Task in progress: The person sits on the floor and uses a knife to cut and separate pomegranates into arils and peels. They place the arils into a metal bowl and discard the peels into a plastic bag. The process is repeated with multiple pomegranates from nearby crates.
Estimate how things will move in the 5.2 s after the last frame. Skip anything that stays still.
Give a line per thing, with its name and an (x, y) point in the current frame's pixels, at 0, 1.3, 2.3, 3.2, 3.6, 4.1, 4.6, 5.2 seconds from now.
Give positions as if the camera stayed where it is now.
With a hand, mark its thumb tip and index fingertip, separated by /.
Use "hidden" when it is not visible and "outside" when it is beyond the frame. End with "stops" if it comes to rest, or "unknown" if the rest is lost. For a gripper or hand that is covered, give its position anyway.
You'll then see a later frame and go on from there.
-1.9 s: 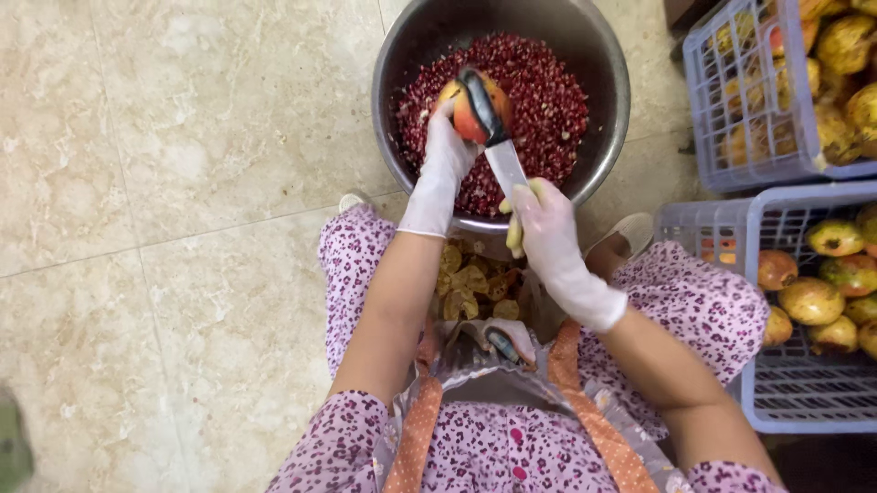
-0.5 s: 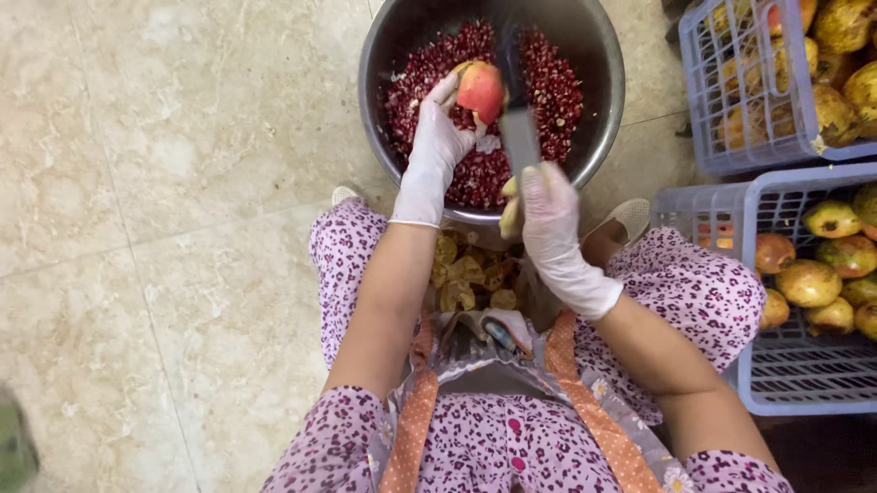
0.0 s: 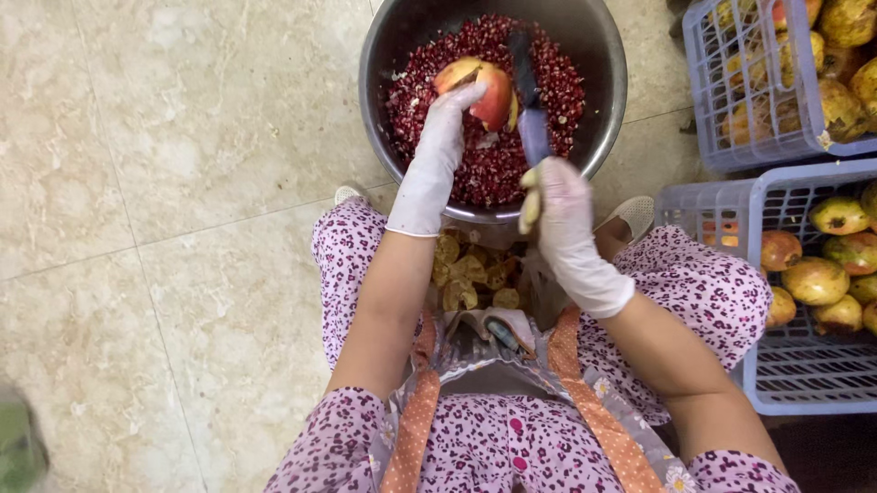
black-handled knife: (530, 112) (486, 137) (490, 141) (546, 88) (598, 87) (520, 103) (501, 118) (678, 187)
split red-yellow pomegranate: (477, 92) (476, 95) (475, 96) (474, 97) (483, 101) (471, 68) (460, 77) (510, 114)
left hand: (484, 78)/(484, 67) (451, 87)/(468, 80) (457, 96)/(473, 78) (469, 116)/(446, 103) (470, 116)/(438, 46) (455, 99)/(433, 25) (454, 96)/(428, 39) (491, 120)/(510, 97)
right hand: (547, 154)/(527, 176) (507, 178)/(497, 197) (513, 187)/(500, 205) (538, 151)/(529, 164) (562, 157)/(538, 162) (531, 166)/(513, 187) (522, 163)/(506, 189) (574, 145)/(583, 138)

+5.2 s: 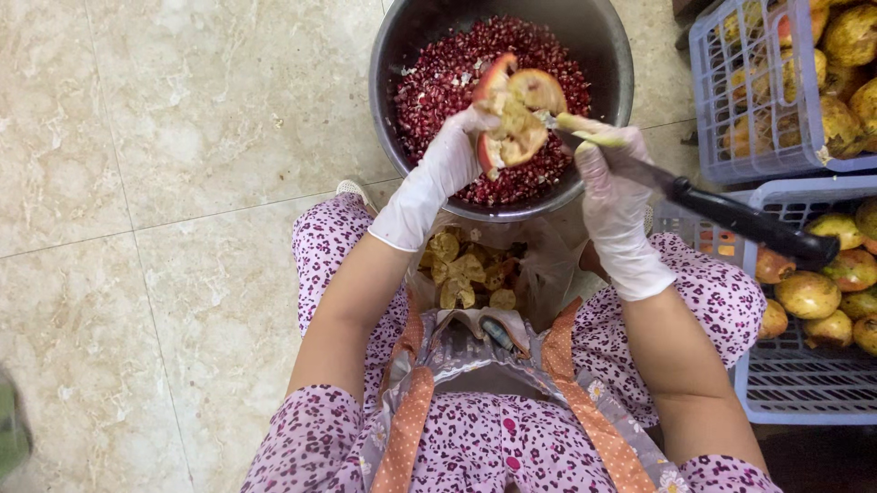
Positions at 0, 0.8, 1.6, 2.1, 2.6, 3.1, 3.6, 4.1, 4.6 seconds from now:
black-handled knife: (681, 189) (635, 162) (605, 168) (579, 181) (622, 137) (579, 154) (606, 141) (603, 141) (626, 144)
split red-yellow pomegranate: (515, 112) (515, 145) (491, 97) (481, 100) (489, 104) (505, 126) (508, 118) (513, 122) (490, 109)
left hand: (496, 118)/(516, 96) (520, 126)/(523, 112) (484, 105)/(467, 77) (470, 103)/(468, 95) (483, 114)/(477, 96) (500, 129)/(493, 105) (499, 123)/(490, 96) (504, 124)/(494, 95) (482, 109)/(471, 76)
right hand: (580, 144)/(588, 137) (569, 114)/(569, 110) (539, 139)/(539, 138) (529, 145)/(529, 131) (546, 137)/(537, 139) (531, 134)/(531, 133) (535, 133)/(536, 134) (542, 126)/(540, 120) (545, 126)/(541, 130)

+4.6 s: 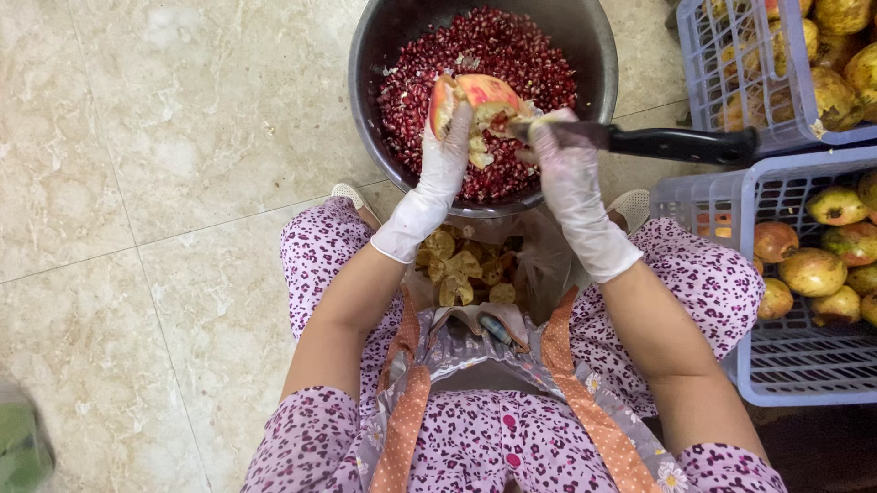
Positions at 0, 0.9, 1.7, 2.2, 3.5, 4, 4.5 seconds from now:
black-handled knife: (614, 138) (595, 143) (612, 125) (614, 110) (563, 179) (585, 168) (584, 168)
split red-yellow pomegranate: (477, 110) (487, 114) (488, 118) (477, 109) (473, 106) (464, 103) (458, 104)
left hand: (469, 110)/(458, 78) (479, 117)/(469, 80) (482, 116)/(474, 86) (462, 111)/(451, 79) (464, 113)/(476, 99) (451, 107)/(475, 106) (449, 105)/(449, 91)
right hand: (532, 125)/(528, 129) (533, 120)/(531, 118) (537, 115)/(541, 119) (531, 127)/(555, 104) (497, 155)/(502, 156) (511, 147)/(510, 144) (526, 135)/(523, 144)

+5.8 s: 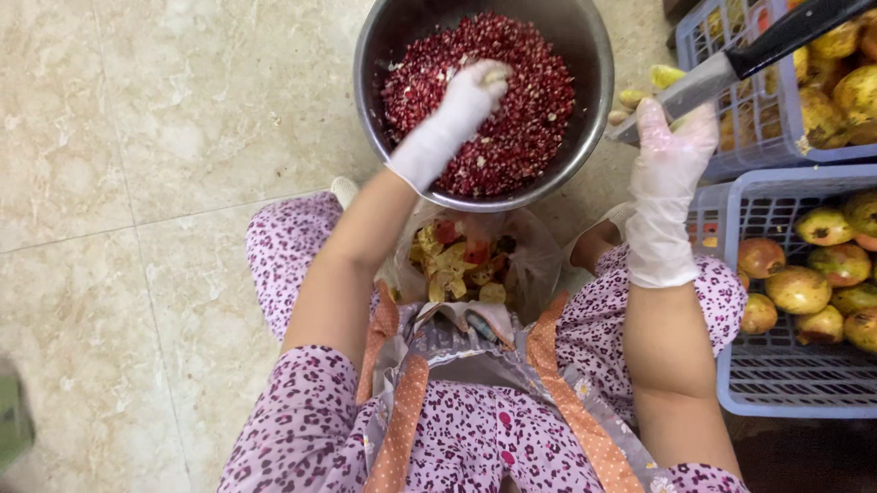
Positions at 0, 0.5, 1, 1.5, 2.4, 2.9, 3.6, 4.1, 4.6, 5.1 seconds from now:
black-handled knife: (734, 66) (670, 62) (670, 72) (664, 79) (664, 80) (652, 126) (558, 141) (551, 132) (604, 134) (624, 135)
pale pomegranate membrane scraps: (493, 78) (461, 96) (462, 92) (475, 61) (485, 72) (470, 89) (447, 117) hidden hidden hidden
left hand: (511, 93)/(512, 70) (466, 112)/(474, 98) (469, 78)/(476, 79) (484, 56)/(482, 56) (492, 80)/(489, 74) (487, 71)/(488, 75) (459, 96)/(470, 87) (484, 43)/(480, 38) (505, 206)/(504, 208) (489, 139)/(501, 127)
right hand: (645, 100)/(662, 74) (618, 109)/(629, 79) (619, 118)/(627, 87) (614, 125)/(619, 97) (614, 126)/(616, 99) (600, 112)/(597, 91) (567, 142)/(568, 80) (542, 128)/(565, 66) (599, 112)/(603, 75) (625, 104)/(631, 73)

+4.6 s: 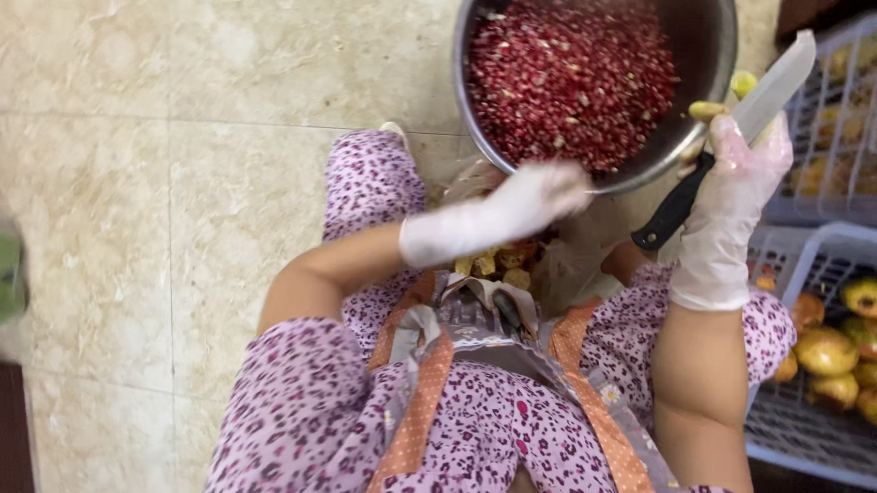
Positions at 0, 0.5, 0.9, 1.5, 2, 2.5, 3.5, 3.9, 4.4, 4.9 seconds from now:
black-handled knife: (717, 148) (741, 154) (750, 165) (738, 163) (742, 164) (749, 163) hidden hidden outside (680, 185)
round orange-red pomegranate: hidden hidden hidden hidden hidden hidden (782, 310) (774, 308) outside (597, 103)
left hand: (579, 199)/(576, 201) (577, 124)/(593, 115) (571, 70)/(579, 70) (568, 135)/(580, 134) (589, 101)/(597, 94) (600, 45)/(610, 46) (554, 238)/(569, 227) (535, 267)/(569, 250) (606, 224)/(639, 189) (588, 142)/(592, 88)
right hand: (720, 122)/(738, 83) (755, 120)/(774, 88) (761, 129)/(784, 93) (748, 129)/(771, 92) (748, 132)/(770, 95) (753, 135)/(773, 99) (871, 275)/outside (740, 310)/(799, 306) outside (681, 147)/(648, 133)

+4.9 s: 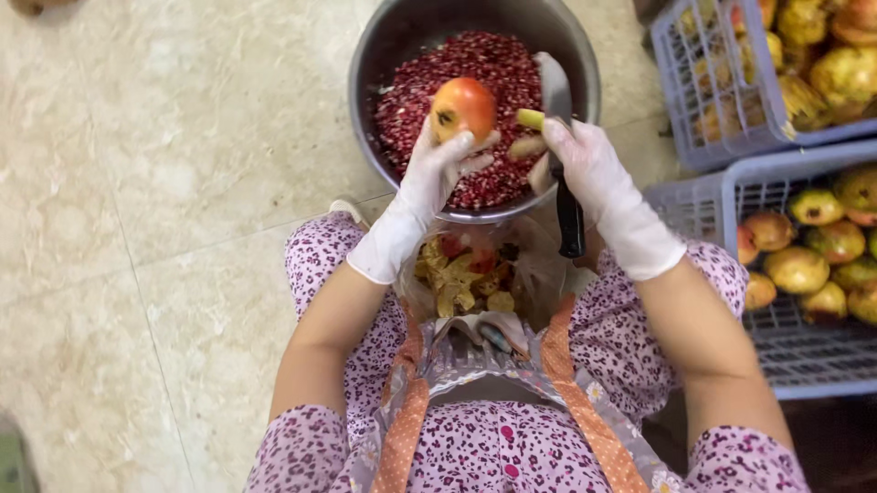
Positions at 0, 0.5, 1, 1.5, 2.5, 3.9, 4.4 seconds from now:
black-handled knife: (560, 153) (501, 172) (520, 191) (504, 168) (516, 172) (538, 161) (544, 225)
round orange-red pomegranate: (463, 111) (463, 126) (464, 125) (466, 138) (468, 149) (455, 130) (436, 117)
round pomegranate peel cap: hidden hidden hidden hidden hidden (506, 89) (492, 284)
left hand: (473, 144)/(462, 97) (485, 163)/(456, 94) (487, 158)/(448, 88) (481, 171)/(468, 106) (449, 110)/(488, 139) (444, 133)/(447, 95) (435, 100)/(434, 90)
right hand: (545, 122)/(518, 119) (496, 167)/(499, 117) (491, 160)/(488, 121) (510, 175)/(503, 120) (516, 188)/(503, 127) (538, 114)/(506, 129) (488, 195)/(473, 161)

